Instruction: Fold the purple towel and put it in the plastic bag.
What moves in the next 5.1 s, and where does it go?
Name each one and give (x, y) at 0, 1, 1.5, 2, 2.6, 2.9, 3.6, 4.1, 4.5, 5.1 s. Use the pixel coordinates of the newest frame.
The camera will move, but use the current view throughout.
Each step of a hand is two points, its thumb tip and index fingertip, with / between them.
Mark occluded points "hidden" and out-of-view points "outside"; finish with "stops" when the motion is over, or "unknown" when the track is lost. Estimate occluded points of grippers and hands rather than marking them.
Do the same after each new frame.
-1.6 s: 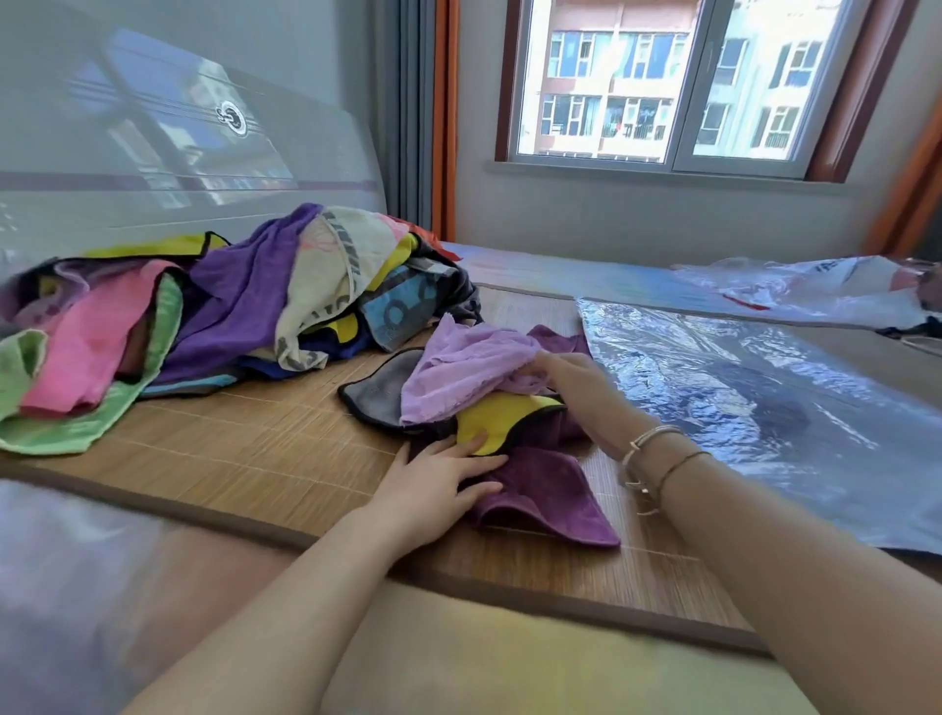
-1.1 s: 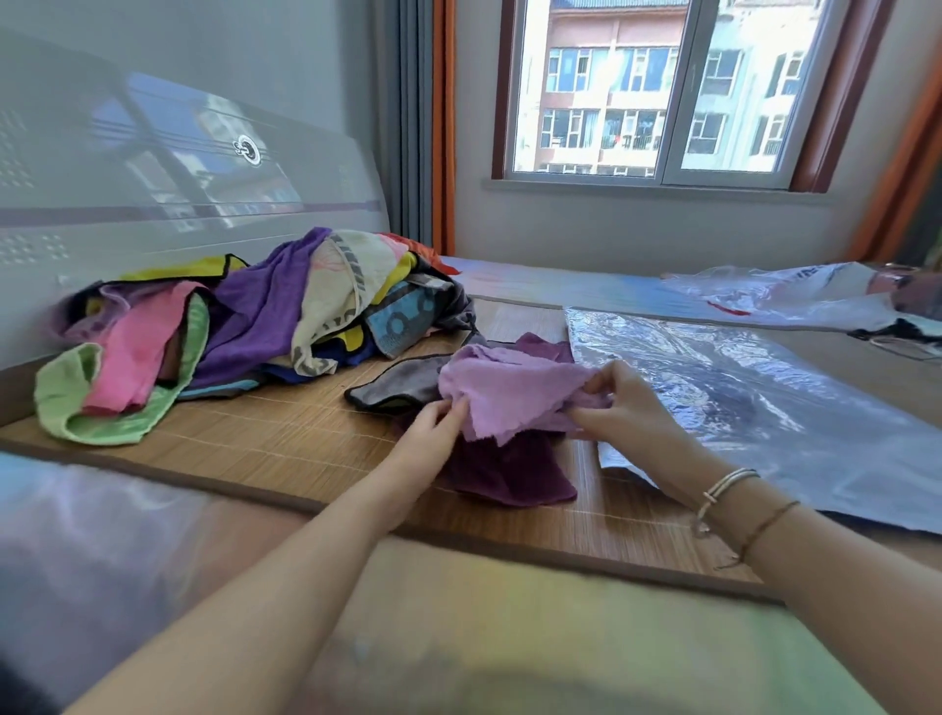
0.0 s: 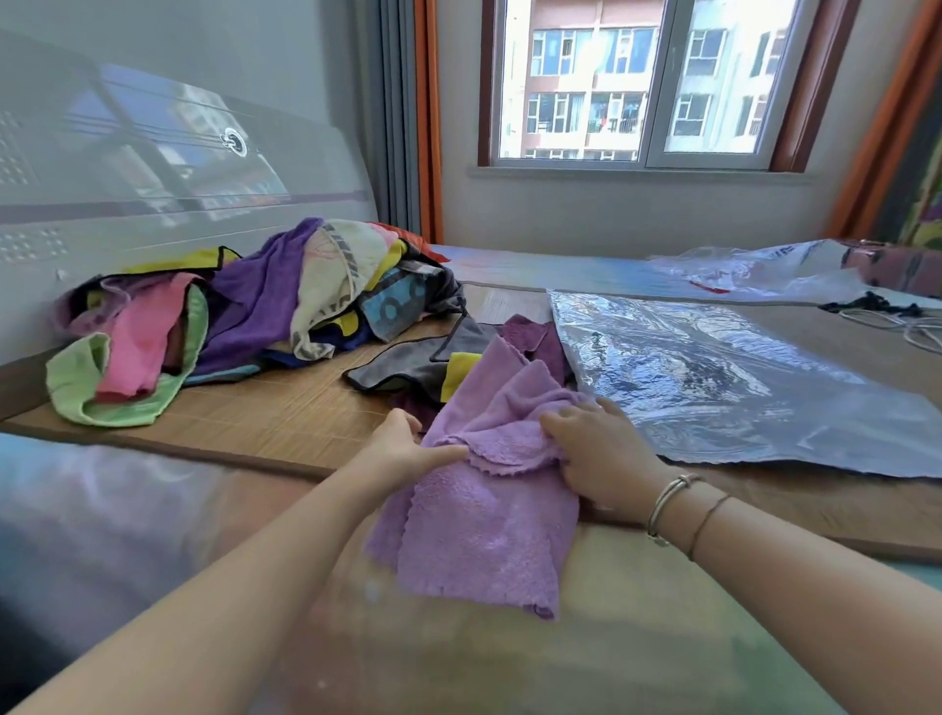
light purple towel: (493, 479) (467, 417) (499, 438) (510, 474) (521, 481) (516, 485) (588, 494) (486, 527) (478, 519) (540, 489)
left hand: (471, 447)/(419, 426) (448, 397)/(416, 390) (390, 379)/(371, 394) (505, 464)/(482, 432) (509, 556)/(508, 448) (446, 525)/(498, 473) (587, 437)/(595, 432) (397, 402)/(420, 452) (440, 488)/(406, 446) (519, 457)/(498, 428)
right hand: (566, 446)/(547, 429) (557, 260)/(567, 272) (631, 379)/(640, 397) (619, 460)/(668, 494) (652, 488)/(664, 474) (618, 475)/(656, 501) (661, 423)/(649, 421) (449, 415)/(463, 439) (477, 466)/(482, 426) (575, 452)/(589, 437)

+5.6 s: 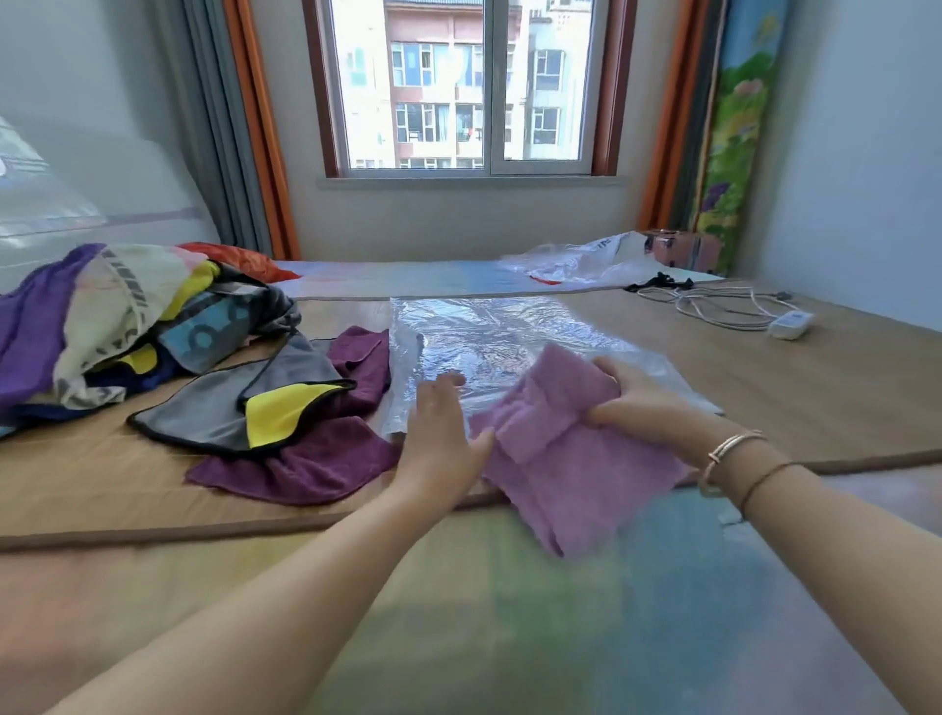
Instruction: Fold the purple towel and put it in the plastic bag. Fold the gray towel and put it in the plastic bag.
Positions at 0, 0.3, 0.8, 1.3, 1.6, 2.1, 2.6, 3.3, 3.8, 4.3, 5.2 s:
light purple towel: (574, 450) (592, 439) (572, 434) (547, 410) (563, 363) (532, 370) (516, 367) (551, 358) (546, 351) stops
clear plastic bag: (508, 354) (508, 354) (516, 349) (533, 355) (508, 356) (525, 372) (524, 391) (527, 397) (524, 398) (515, 375) (526, 367)
left hand: (489, 428)/(469, 388) (502, 411)/(538, 406) (457, 376)/(503, 354) (445, 353)/(472, 343) (428, 357)/(470, 327) (451, 360)/(494, 278) (409, 375)/(476, 304) (410, 367)/(478, 302) (412, 365)/(475, 299) (378, 434)/(436, 396) (149, 512)/(173, 476)
right hand: (587, 415)/(576, 392) (629, 396)/(595, 384) (601, 407)/(605, 401) (526, 380)/(534, 365) (522, 384)/(518, 372) (486, 409)/(483, 408) (508, 375)/(505, 353) (544, 374)/(534, 356) (515, 395)/(509, 371) (465, 438)/(471, 413) (296, 413)/(279, 399)

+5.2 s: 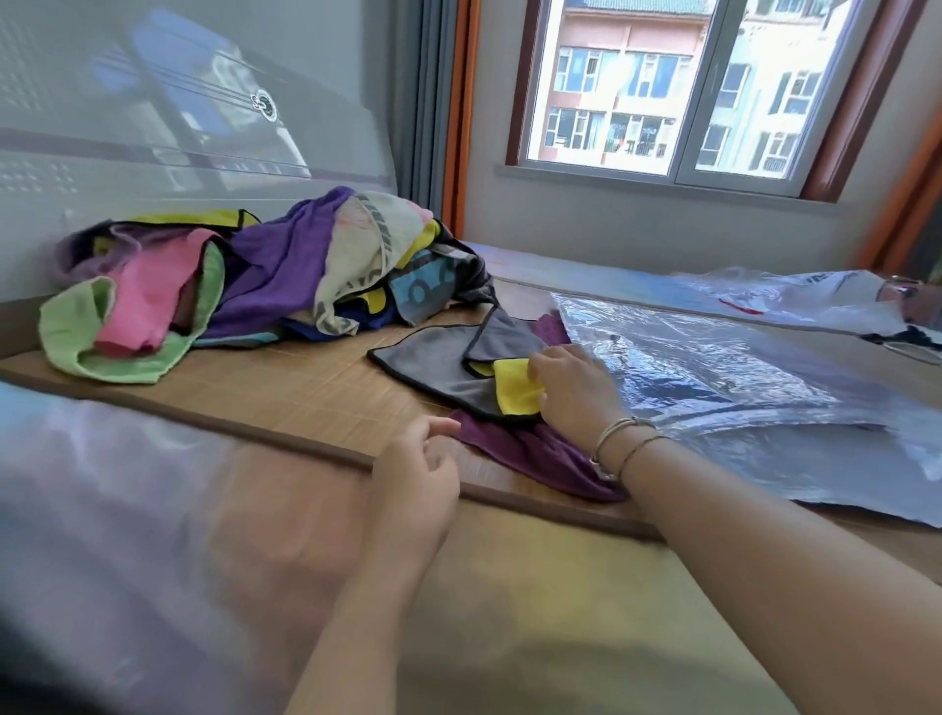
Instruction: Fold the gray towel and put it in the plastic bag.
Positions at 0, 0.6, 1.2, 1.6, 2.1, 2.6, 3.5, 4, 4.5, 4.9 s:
gray and yellow towel: (511, 369) (509, 362) (530, 433) (516, 434) (519, 453) (545, 460) (763, 453) (675, 372) (508, 483) (532, 152)
left hand: (435, 455)/(461, 425) (450, 467)/(472, 438) (490, 499)/(507, 469) (509, 541)/(530, 489) (536, 477)/(521, 501) (556, 487)/(568, 480) (569, 58)/(568, 32) (503, 212)/(473, 229) (431, 236)/(413, 250) (431, 172)/(417, 138)
right hand: (552, 390)/(533, 370) (553, 371)/(542, 377) (563, 489)/(550, 509) (512, 444)/(493, 448) (551, 480)/(560, 458) (566, 482)/(579, 514) outside (881, 145)/(864, 178) (672, 237)/(678, 241) (647, 166)/(656, 164)

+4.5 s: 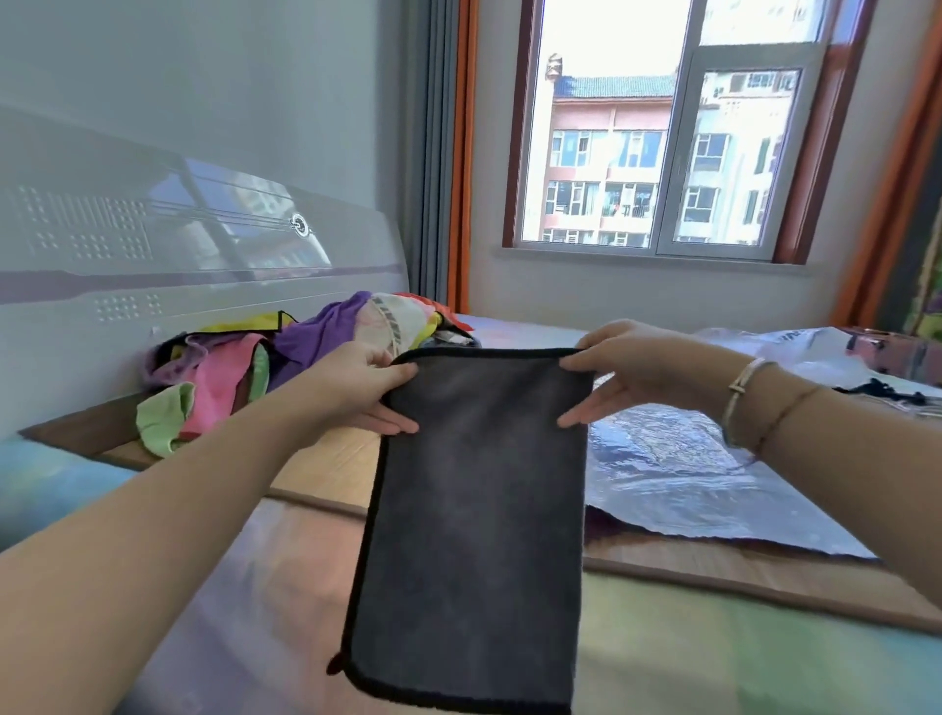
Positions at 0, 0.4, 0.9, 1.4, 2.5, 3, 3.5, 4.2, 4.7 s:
gray and yellow towel: (474, 523) (483, 306) (475, 498) (472, 488) (777, 512) (755, 512) (675, 514) (665, 451) (679, 457)
clear plastic bag: (699, 472) (699, 472) (699, 472) (699, 472) (699, 472) (706, 446) (744, 468) (741, 488) (744, 486)
left hand: (420, 368)/(411, 371) (421, 324)/(411, 311) (415, 523)/(407, 515) (421, 465)/(403, 464) (686, 496)/(688, 460) (649, 463)/(647, 459) (651, 402)/(649, 419) (624, 376)/(627, 393) (638, 402)/(646, 418)
right hand: (561, 365)/(567, 366) (555, 313)/(557, 315) (525, 487)/(531, 493) (509, 448)/(526, 441) (789, 455)/(774, 444) (755, 490)/(748, 471) (668, 475)/(660, 466) (599, 434)/(609, 407) (591, 448)/(595, 424)

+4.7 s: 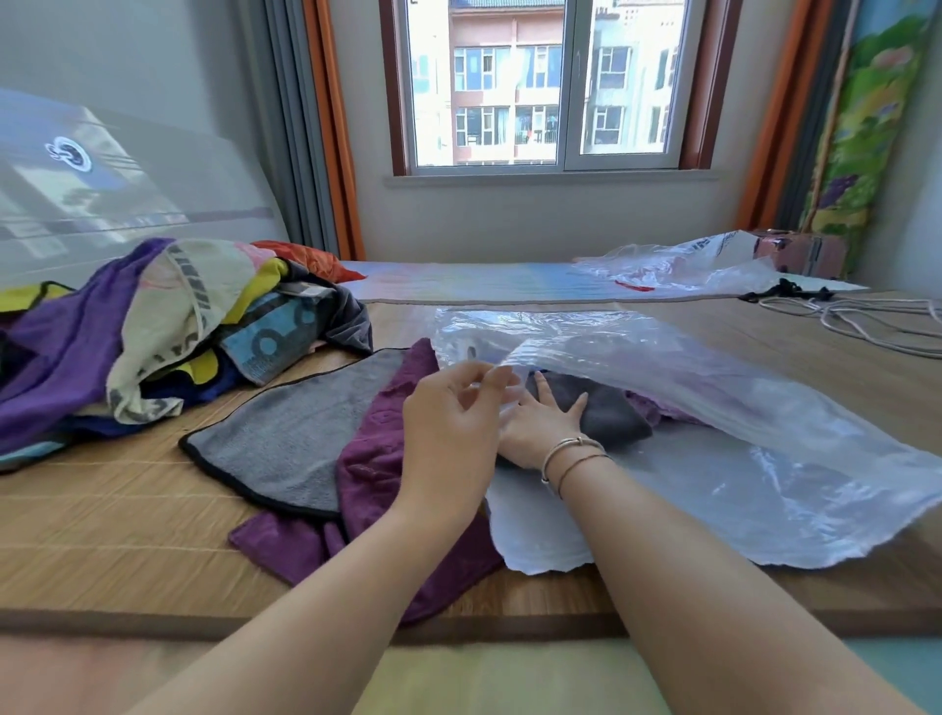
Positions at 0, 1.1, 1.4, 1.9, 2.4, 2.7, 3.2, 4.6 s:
gray and yellow towel: (589, 413) (555, 404) stops
gray and green towel: (287, 435) (287, 435) (270, 431) (233, 421) (301, 370) (351, 395) (482, 303) (318, 257)
dark purple towel: (375, 486) (375, 486) (375, 486) (375, 486) (304, 541) (312, 587) (361, 567) (379, 565)
clear plastic bag: (670, 435) (621, 408) stops
left hand: (510, 359)/(525, 382) (207, 546)/(226, 522) (207, 549)/(223, 517) (203, 547)/(194, 498) (195, 362)/(180, 376) (263, 368)/(244, 375) (428, 181)/(422, 188) unknown
right hand: (478, 418)/(485, 383) (291, 506)/(292, 496) (268, 494)/(288, 472) (231, 381)/(211, 389) (315, 345)/(307, 337) (411, 366)/(429, 344) (619, 273)/(633, 233) outside

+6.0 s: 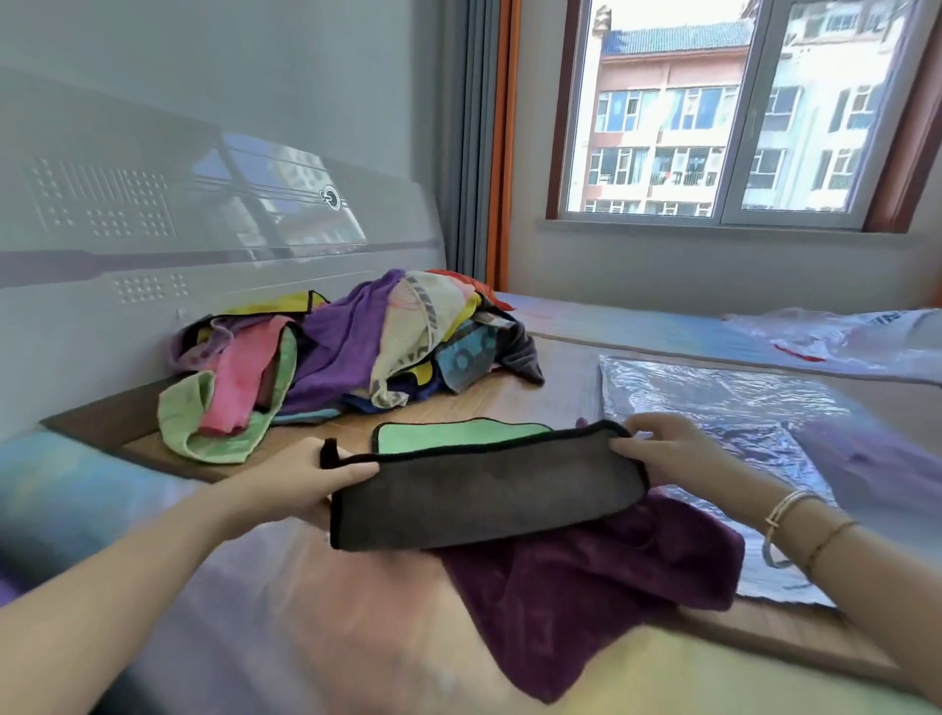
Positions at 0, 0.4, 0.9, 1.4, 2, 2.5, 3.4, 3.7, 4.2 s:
gray and green towel: (486, 484) (477, 463) (465, 467) (482, 453) (417, 469) (417, 466) (660, 487) outside outside
clear plastic bag: (773, 450) (773, 450) (773, 450) (773, 450) (773, 450) (773, 450) (773, 450) (773, 450) (863, 480)
left hand: (378, 471)/(367, 491) (388, 406)/(382, 417) (390, 423)/(356, 418) (430, 437)/(424, 431) (348, 432)/(364, 435) (376, 431)/(364, 477) (660, 423)/(662, 401) outside (873, 580)/(883, 541)
right hand: (610, 445)/(620, 457) (561, 396)/(569, 402) (533, 417)/(552, 423) (541, 407)/(554, 411) (376, 418)/(374, 426) (403, 447)/(409, 425) (745, 476)/(736, 361) outside outside

